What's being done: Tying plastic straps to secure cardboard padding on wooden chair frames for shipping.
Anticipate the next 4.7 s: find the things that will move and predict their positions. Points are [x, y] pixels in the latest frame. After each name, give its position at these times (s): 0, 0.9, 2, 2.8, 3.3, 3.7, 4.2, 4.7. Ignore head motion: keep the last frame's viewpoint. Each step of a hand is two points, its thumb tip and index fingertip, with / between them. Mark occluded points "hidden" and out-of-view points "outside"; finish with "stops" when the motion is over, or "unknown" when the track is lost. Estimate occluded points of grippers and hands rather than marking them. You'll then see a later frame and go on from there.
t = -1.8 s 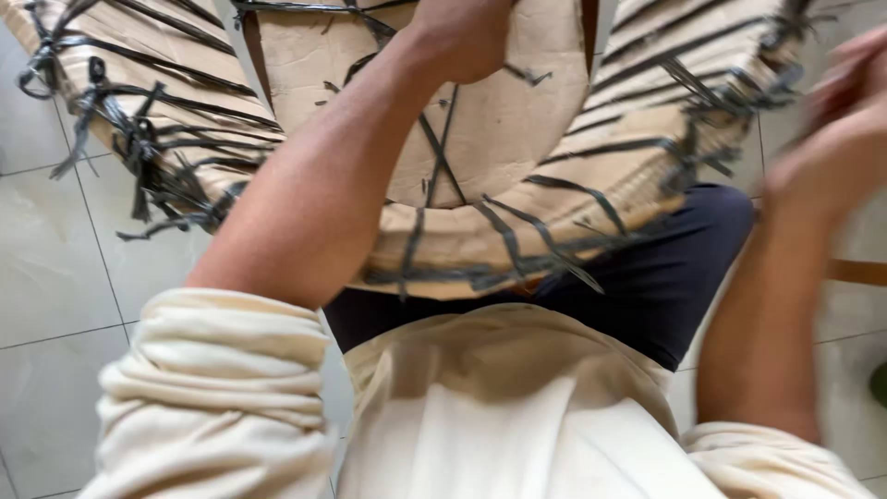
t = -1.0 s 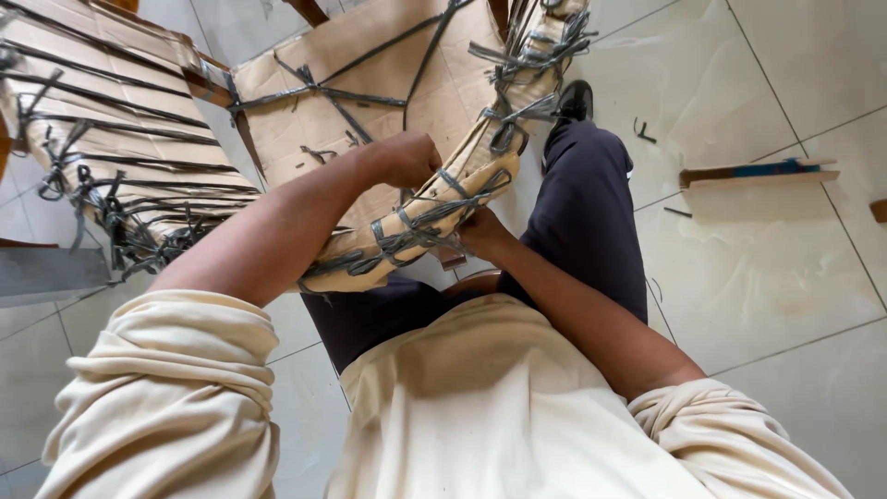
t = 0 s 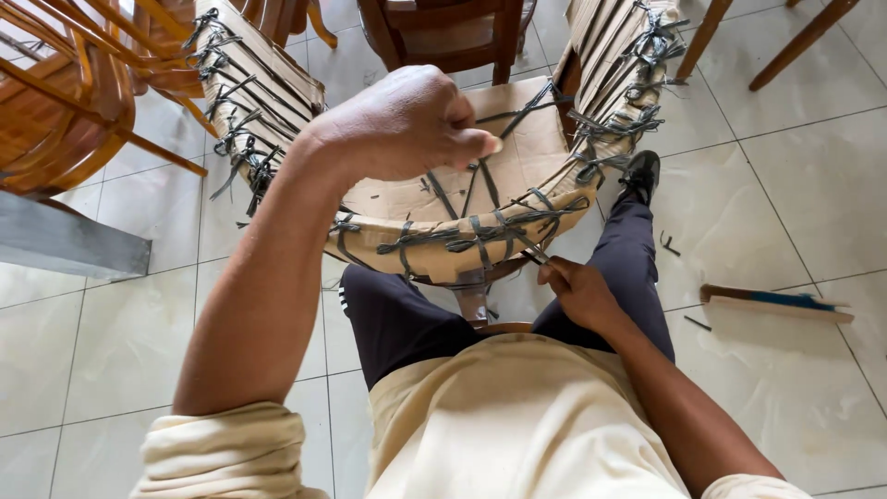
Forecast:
dark grey plastic strap: [510, 230] [533, 253] [556, 220] [576, 210] [578, 206] [613, 197] [574, 192] [562, 195]
left hand: [492, 145]/[455, 166] [539, 210]/[556, 193] [545, 227]/[562, 214] [569, 214]/[562, 219] [566, 203]/[561, 207] [574, 203]/[571, 206] [557, 182]/[549, 191] [561, 177]/[555, 184]
right hand: [551, 277]/[546, 283] [573, 271]/[570, 278] [567, 218]/[567, 230] [591, 214]/[593, 213] [609, 204]/[605, 210] [666, 185]/[656, 197] [609, 180]/[612, 194] [620, 177]/[620, 156]

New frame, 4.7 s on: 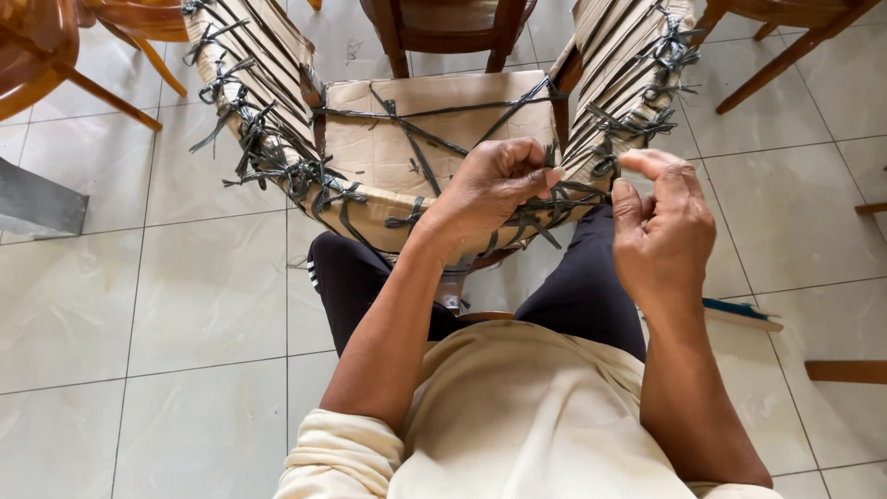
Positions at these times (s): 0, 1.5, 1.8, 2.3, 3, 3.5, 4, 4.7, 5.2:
dark grey plastic strap: [557, 195] [547, 200] [544, 201] [532, 209] [545, 205] [544, 206] [539, 211] [551, 222] [570, 213]
left hand: [558, 178]/[552, 184] [551, 178]/[544, 185] [548, 173]/[543, 182] [544, 156]/[543, 159] [541, 211]/[534, 202] [527, 203]/[519, 209] [514, 192]/[505, 201] [546, 197]/[539, 212] [550, 213]/[552, 210]
right hand: [615, 183]/[617, 163] [539, 210]/[558, 194] [540, 204]/[544, 193] [545, 208]/[535, 215] [553, 199]/[545, 200] [558, 205]/[553, 206] [575, 226]/[568, 229] [578, 249]/[575, 261] [620, 220]/[620, 227]

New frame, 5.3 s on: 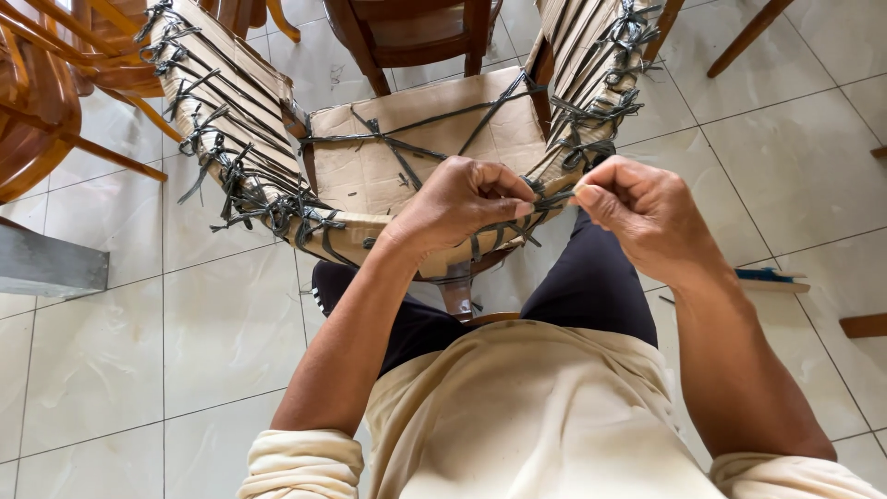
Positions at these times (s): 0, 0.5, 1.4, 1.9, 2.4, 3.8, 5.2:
dark grey plastic strap: [546, 201] [532, 189] [517, 185] [522, 185] [520, 192] [523, 196] [524, 204]
left hand: [526, 214]/[529, 202] [525, 202]/[528, 198] [519, 191]/[516, 183] [516, 203]/[505, 163] [515, 203]/[505, 165] [516, 204]/[515, 200] [507, 204]/[504, 201]
right hand: [579, 193]/[578, 202] [542, 174]/[522, 165] [522, 200]/[523, 192] [527, 186]/[531, 188] [530, 189]/[521, 182] [532, 190]/[525, 205] [535, 209]/[542, 214]

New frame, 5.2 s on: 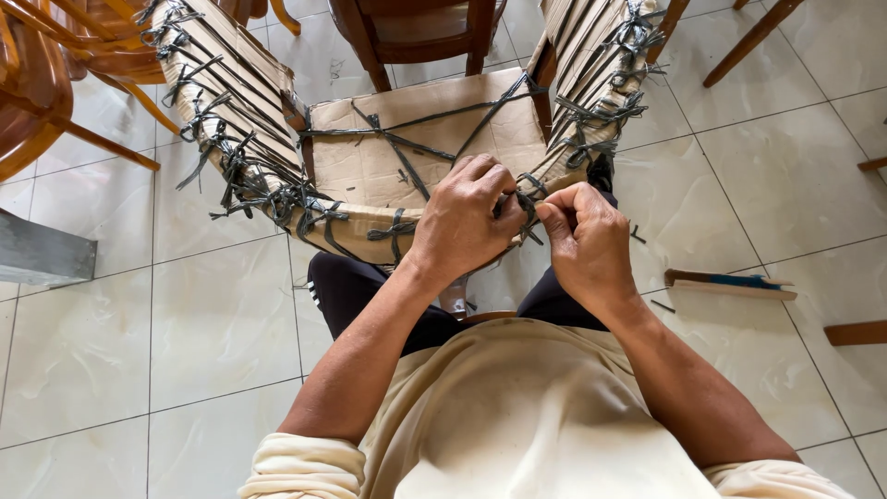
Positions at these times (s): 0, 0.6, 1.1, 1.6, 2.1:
dark grey plastic strap: [528, 201] [528, 207] [531, 194] [543, 187] [543, 187]
left hand: [511, 200]/[508, 197] [505, 197]/[501, 196] [511, 189]/[511, 182] [550, 155]/[528, 168] [549, 147]/[523, 145]
right hand: [539, 206]/[546, 211] [543, 213]/[549, 222] [551, 210]/[559, 212] [516, 285]/[515, 286] [526, 269]/[522, 265]

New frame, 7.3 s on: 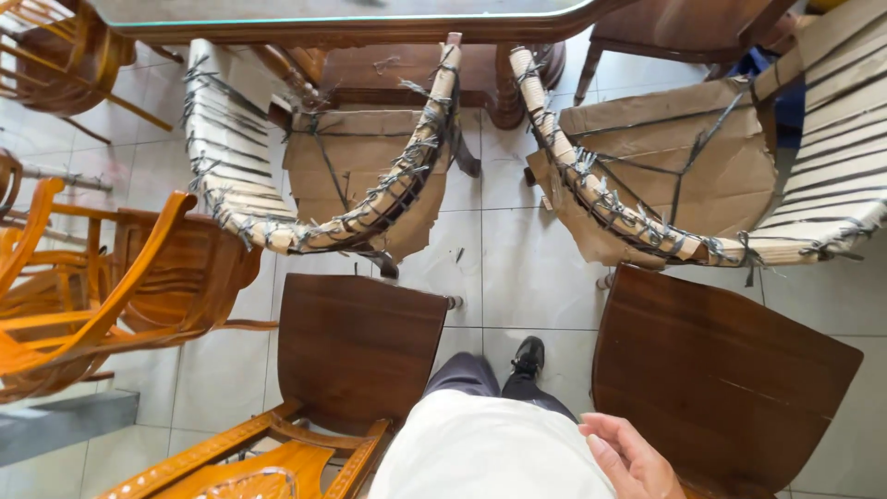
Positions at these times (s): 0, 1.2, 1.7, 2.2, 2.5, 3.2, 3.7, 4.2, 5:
long dark grey plastic strap: hidden [422, 162] [488, 212] [513, 289] [493, 324] [447, 369] [459, 440] [510, 391] [513, 230]
left hand: [378, 490]/[374, 489] [441, 165]/[450, 168] [521, 237]/[539, 252] [434, 219]/[448, 234] [348, 218]/[369, 233] [259, 230]/[274, 229] [450, 473]/[482, 455] [505, 405]/[514, 427] [519, 172]/[512, 192]
right hand: [597, 445]/[587, 424] [587, 326]/[593, 314] [531, 275]/[560, 234] [627, 371]/[604, 379] [650, 428]/[644, 430] outside [479, 479]/[471, 488] [506, 470]/[519, 382] [522, 289]/[511, 284]

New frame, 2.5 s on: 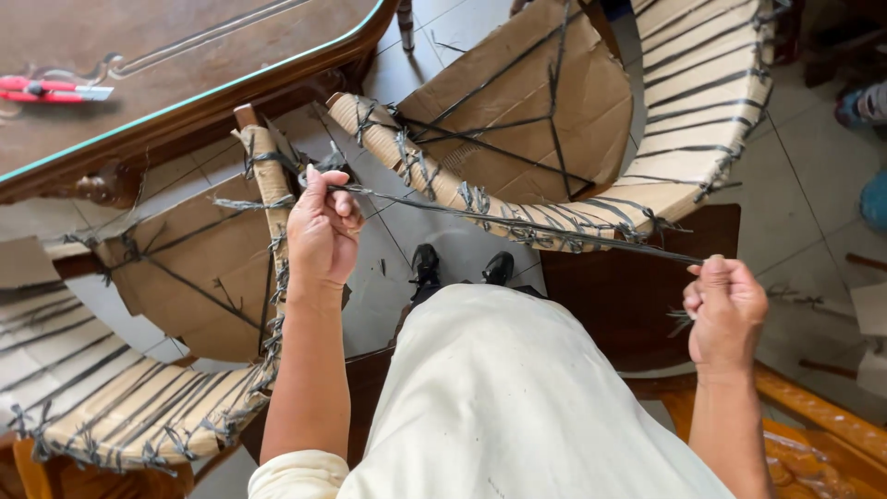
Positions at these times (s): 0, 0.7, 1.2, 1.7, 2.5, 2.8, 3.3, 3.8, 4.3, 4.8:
long dark grey plastic strap: [513, 225] [485, 292] [533, 352] [572, 263] [494, 111] [511, 97] [582, 63] [567, 105] [591, 88] [585, 76]
left hand: [307, 172]/[338, 180] [209, 229]/[226, 226] [538, 392]/[566, 354] [572, 282]/[589, 305] [476, 42]/[476, 74] [492, 41]/[483, 64] outside/[524, 16] [541, 39]/[533, 54] [597, 58]/[584, 76] [611, 17]/[596, 43]
right hand: [711, 263]/[705, 269] [720, 356]/[718, 369] [575, 379]/[567, 398] [613, 337]/[575, 254] [529, 171]/[515, 171] [549, 132]/[537, 130] [637, 106]/[624, 110] [595, 157]/[594, 154] [579, 142]/[576, 145] [581, 151]/[580, 158]

